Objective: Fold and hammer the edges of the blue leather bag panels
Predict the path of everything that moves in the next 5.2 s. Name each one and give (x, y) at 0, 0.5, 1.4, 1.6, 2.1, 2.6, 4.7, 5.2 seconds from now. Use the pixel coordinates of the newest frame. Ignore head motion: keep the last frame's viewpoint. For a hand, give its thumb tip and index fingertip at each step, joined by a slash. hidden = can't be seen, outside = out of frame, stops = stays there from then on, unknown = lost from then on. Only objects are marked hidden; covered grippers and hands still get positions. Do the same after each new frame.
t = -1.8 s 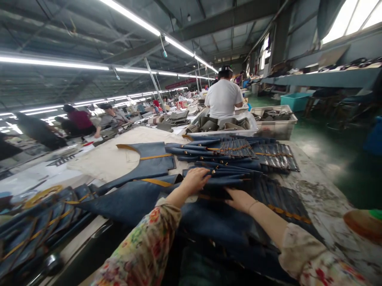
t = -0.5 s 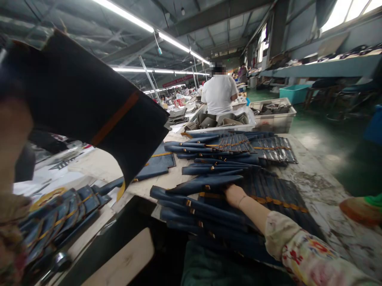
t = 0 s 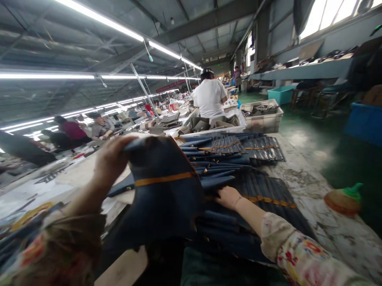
blue leather panel with orange stripe: (166, 191) (188, 231) (191, 237) (192, 235) (184, 233) (192, 228) (182, 248) (181, 247)
left hand: (127, 149)/(131, 141) (178, 230)/(189, 224) (175, 237)/(187, 229) (175, 235)/(187, 227) (165, 221)/(174, 212) (187, 185)/(192, 181) (170, 211)/(171, 212) (169, 221)/(168, 219)
right hand: (213, 199)/(216, 192) (223, 203)/(223, 201) (199, 177)/(197, 173) (200, 179)/(199, 178) (213, 194)/(204, 187) unknown

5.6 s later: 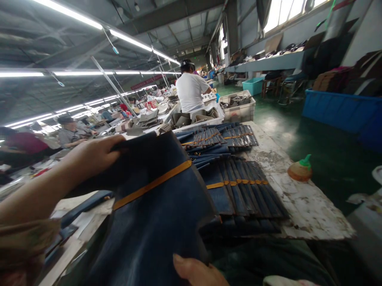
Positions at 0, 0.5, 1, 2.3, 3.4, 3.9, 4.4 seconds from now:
blue leather panel with orange stripe: (154, 207) (188, 205) (191, 201) (191, 203) (185, 208) stops
blue leather panel with orange stripe: (90, 203) (90, 203) (90, 203) (90, 203) (112, 166) (117, 169) (127, 174)
left hand: (122, 151)/(124, 146) (182, 165)/(188, 165) (189, 173)/(192, 174) (191, 168)/(191, 168) (118, 178)/(115, 181) unknown

